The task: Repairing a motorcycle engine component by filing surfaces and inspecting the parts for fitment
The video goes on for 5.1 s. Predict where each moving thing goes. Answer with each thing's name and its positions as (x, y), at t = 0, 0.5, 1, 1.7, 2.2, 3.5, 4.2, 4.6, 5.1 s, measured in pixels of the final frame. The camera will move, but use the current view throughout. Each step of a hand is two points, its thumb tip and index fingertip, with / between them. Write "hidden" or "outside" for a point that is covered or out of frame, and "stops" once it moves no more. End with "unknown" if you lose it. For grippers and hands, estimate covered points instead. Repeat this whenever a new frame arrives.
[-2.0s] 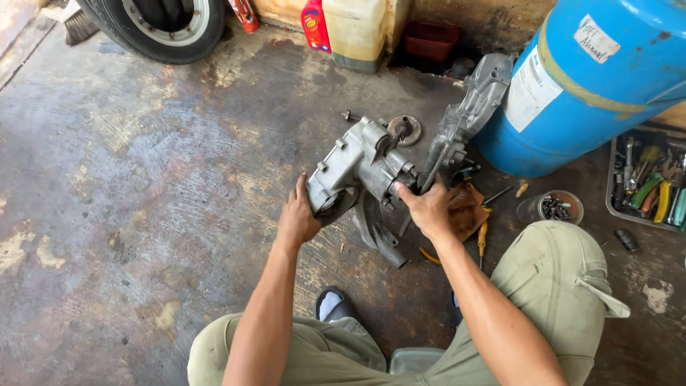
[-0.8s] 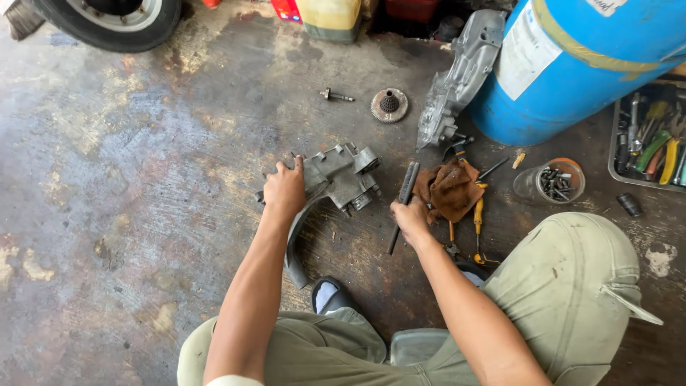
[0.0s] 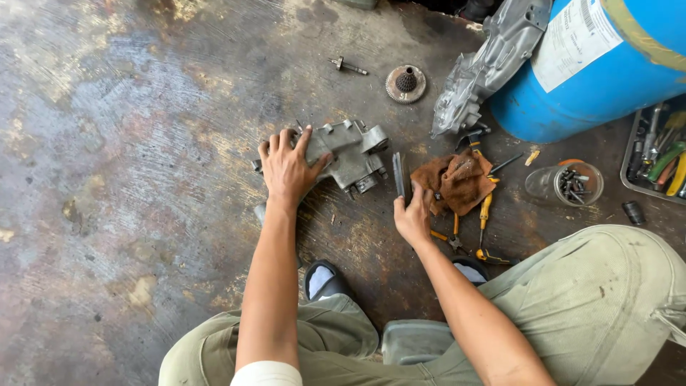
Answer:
flat metal file: (402, 195) (391, 201) (399, 190) (393, 195) (395, 193) (426, 182) (395, 208) (382, 209) (384, 199)
left hand: (327, 155)/(309, 129) (324, 148)/(300, 127) (325, 148)/(303, 127) (324, 144)/(303, 127) (323, 142)/(301, 123) (327, 145)/(304, 126) stops
right hand: (398, 200)/(410, 182) (387, 211)/(387, 197) (391, 196)/(392, 181) (388, 201)/(387, 192) (388, 202)/(388, 188) (418, 191)/(420, 169) (385, 205)/(401, 195) (369, 207)/(388, 201) (374, 197)/(393, 193)

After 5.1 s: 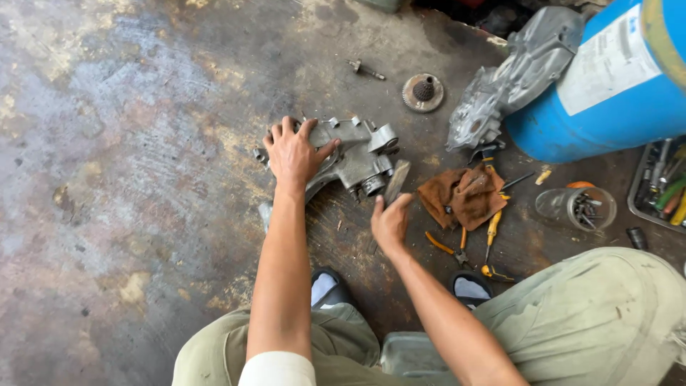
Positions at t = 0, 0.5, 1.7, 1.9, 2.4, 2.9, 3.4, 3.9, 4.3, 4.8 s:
flat metal file: (387, 202) (386, 203) (429, 191) (398, 201) (411, 191) (403, 197) (400, 198) (427, 178) (415, 173) (394, 174)
right hand: (377, 199)/(396, 196) (377, 201)/(390, 197) (421, 189)/(434, 184) (390, 203)/(400, 196) (400, 190)/(415, 185) (393, 197)/(402, 193) (394, 198)/(402, 193) (416, 183)/(412, 169) (413, 183)/(399, 168) (385, 181)/(378, 172)

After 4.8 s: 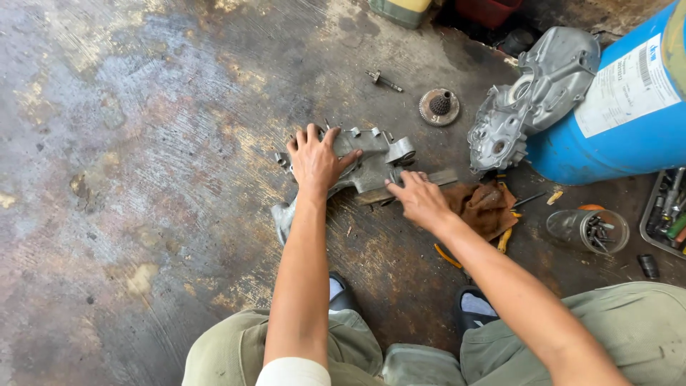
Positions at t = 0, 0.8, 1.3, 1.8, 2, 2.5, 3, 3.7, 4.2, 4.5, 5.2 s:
flat metal file: (407, 188) (432, 182) (430, 185) (418, 184) (440, 170) (420, 179) (436, 156) (421, 221) (402, 232) (412, 209) (397, 211)
right hand: (399, 194)/(392, 186) (426, 195)/(413, 175) (422, 191)/(413, 178) (416, 194)/(400, 181) (434, 176)/(420, 167) (416, 180)/(402, 179) (428, 160)/(415, 161) (421, 215)/(432, 208) (396, 231)/(407, 222) (410, 210)/(418, 199) (391, 196)/(397, 189)

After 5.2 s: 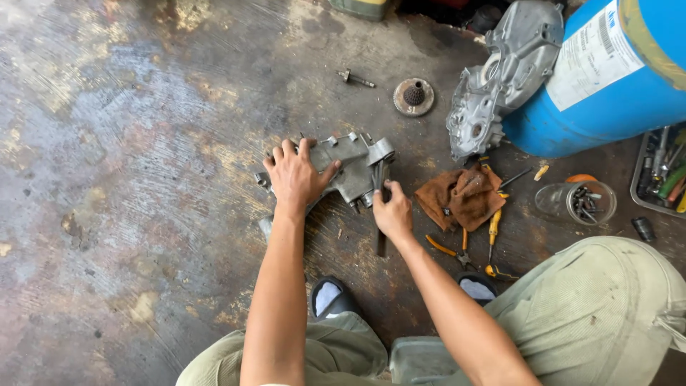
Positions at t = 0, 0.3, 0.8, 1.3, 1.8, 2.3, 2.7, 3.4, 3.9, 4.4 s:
flat metal file: (382, 208) (370, 211) (378, 211) (353, 241) (388, 213) (391, 203) (391, 203) (398, 208) (375, 207) (372, 207)
left hand: (339, 165)/(311, 144) (347, 170)/(322, 150) (346, 178)/(321, 157) (343, 172)/(317, 152) (343, 173)/(317, 152) (343, 172)/(318, 151) (340, 169)/(314, 149) (338, 165)/(312, 147) (335, 163)/(314, 147) (330, 163)/(314, 147)
right hand: (374, 193)/(381, 185) (362, 195)/(368, 191) (377, 191)/(383, 186) (350, 227)/(355, 219) (387, 201)/(401, 191) (386, 208)/(385, 197) (389, 211)/(388, 203) (397, 206)/(404, 192) (372, 212)/(373, 196) (367, 206)/(370, 198)

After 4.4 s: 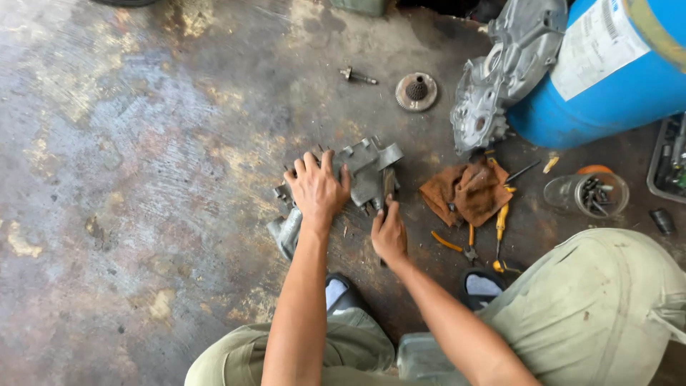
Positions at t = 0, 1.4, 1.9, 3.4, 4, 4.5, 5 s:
flat metal file: (386, 214) (438, 123) (417, 179) (363, 189) (359, 202) (348, 184) (351, 191)
left hand: (344, 170)/(329, 154) (328, 172)/(307, 128) (312, 178)/(302, 134) (339, 186)/(309, 168) (336, 182)/(306, 164) (331, 184)/(301, 164) (333, 195)/(304, 176)
right hand: (380, 213)/(383, 205) (425, 133)/(442, 108) (410, 174)/(425, 166) (356, 197)/(364, 172) (355, 209)/(360, 183) (347, 197)/(352, 170) (348, 201)/(351, 176)

